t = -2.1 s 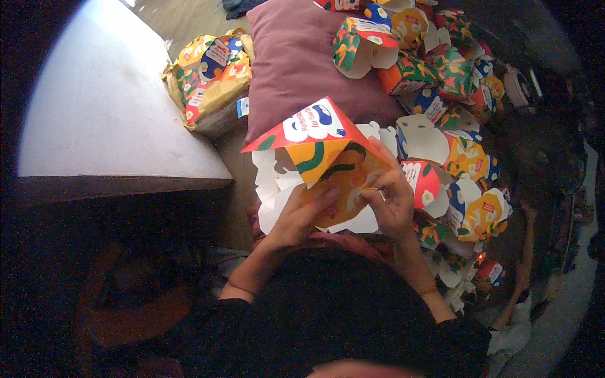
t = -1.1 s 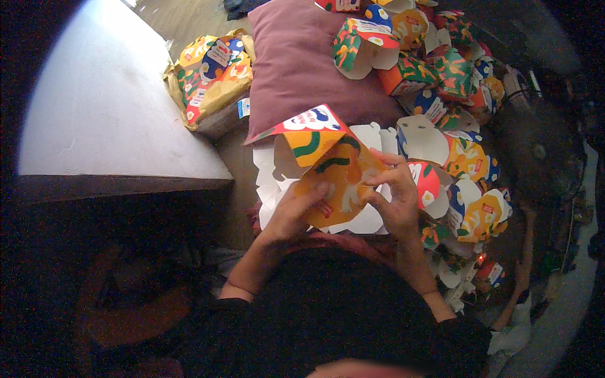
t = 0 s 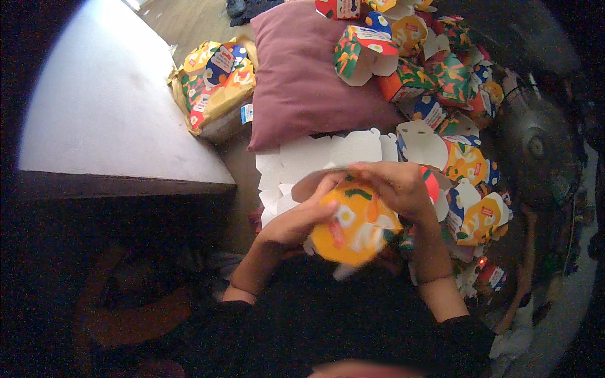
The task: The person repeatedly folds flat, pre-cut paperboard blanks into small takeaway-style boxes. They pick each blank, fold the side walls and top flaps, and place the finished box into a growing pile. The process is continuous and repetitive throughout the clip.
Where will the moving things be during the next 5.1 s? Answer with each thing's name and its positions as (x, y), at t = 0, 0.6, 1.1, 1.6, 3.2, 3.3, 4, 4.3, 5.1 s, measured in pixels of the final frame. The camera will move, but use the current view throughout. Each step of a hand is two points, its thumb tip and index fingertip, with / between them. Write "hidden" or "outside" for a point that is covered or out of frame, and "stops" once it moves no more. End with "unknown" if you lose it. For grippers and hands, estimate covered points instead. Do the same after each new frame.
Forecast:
colorful paperboard takeaway box: (350, 219) (359, 233) (344, 198) (342, 198) (193, 97) stops
colorful paperboard takeaway box: (331, 161) (331, 161) hidden hidden (333, 183) (333, 181) (337, 186) (327, 185) (342, 194)
left hand: (341, 204)/(347, 175) (352, 235)/(357, 196) (336, 201)/(339, 179) (340, 203)/(336, 167) (339, 231)/(345, 210) (338, 227)/(342, 211) (288, 202)/(343, 183) (327, 219)/(335, 197) (344, 230)/(357, 202)
right hand: (367, 175)/(358, 157) (373, 195)/(365, 187) (376, 178)/(369, 158) (376, 182)/(365, 165) (392, 182)/(391, 169) (403, 176)/(402, 163) (385, 206)/(397, 187) (363, 224)/(370, 214) (369, 218)/(381, 167)

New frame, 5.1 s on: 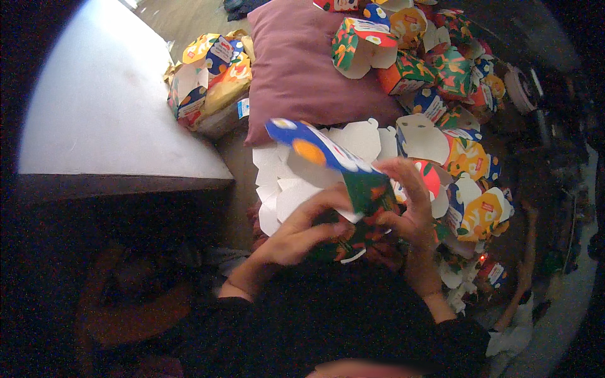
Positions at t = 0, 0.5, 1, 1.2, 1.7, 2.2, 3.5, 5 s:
colorful paperboard takeaway box: (340, 189) (354, 206) (348, 217) (339, 215) (335, 194) (333, 173) (329, 165) (348, 204)
left hand: (342, 226)/(356, 197) (338, 238)/(360, 180) (352, 221)/(357, 206) (354, 231)/(363, 205) (367, 234)/(372, 172) (353, 190)/(377, 169) (339, 198)/(346, 180) (347, 219)/(351, 188)
right hand: (368, 213)/(380, 161) (392, 182)/(384, 165) (391, 194)/(390, 184) (390, 203)/(388, 188) (397, 203)/(403, 166) (381, 201)/(376, 174) (363, 213)/(381, 172) (380, 200)/(373, 188)

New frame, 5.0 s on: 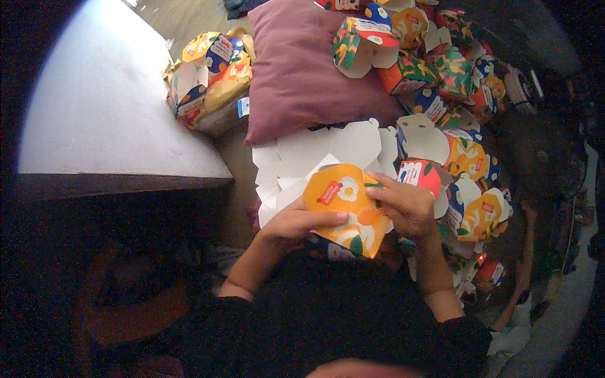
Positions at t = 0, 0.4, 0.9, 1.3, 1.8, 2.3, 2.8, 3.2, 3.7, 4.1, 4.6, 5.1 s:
colorful paperboard takeaway box: (348, 208) (354, 214) (173, 79) (200, 32) stops
colorful paperboard takeaway box: (327, 164) (327, 164) (327, 164) (332, 178) (339, 181) (332, 175) (338, 162) (338, 192) (349, 212) (349, 210) (344, 209) (353, 204)
left hand: (347, 219)/(350, 188) (352, 233)/(358, 175) (294, 167)/(272, 135) (342, 229)/(351, 191) (344, 227)/(349, 187) (295, 163)/(330, 163) (338, 199)/(346, 186) (325, 205)/(324, 166) (359, 229)/(366, 191) (349, 215)/(355, 194) (348, 219)/(350, 187) (303, 215)/(360, 184)
right hand: (379, 200)/(373, 188) (369, 207)/(364, 176) (390, 161)/(394, 143) (366, 186)/(382, 165) (380, 191)/(374, 182) (360, 219)/(364, 192) (370, 194)/(378, 194) (360, 219)/(379, 164) (378, 183)/(371, 174) (391, 189)/(385, 179) (379, 200)/(376, 173) (393, 211)/(382, 184)

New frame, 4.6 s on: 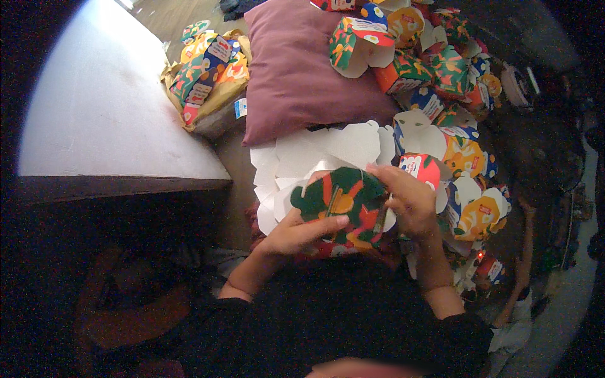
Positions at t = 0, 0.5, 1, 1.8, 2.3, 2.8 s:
colorful paperboard takeaway box: (342, 208) (350, 203) (320, 178) (323, 169) (333, 189) (335, 218)
left hand: (346, 218)/(348, 187) (301, 215)/(357, 183) (304, 215)/(334, 174) (336, 214)/(330, 176) (330, 231)/(344, 206) (331, 225)/(336, 223)
right hand: (377, 199)/(373, 173) (390, 209)/(380, 182) (359, 221)/(369, 205) (368, 212)/(382, 202) (354, 237)/(369, 154) (360, 204)/(354, 192)

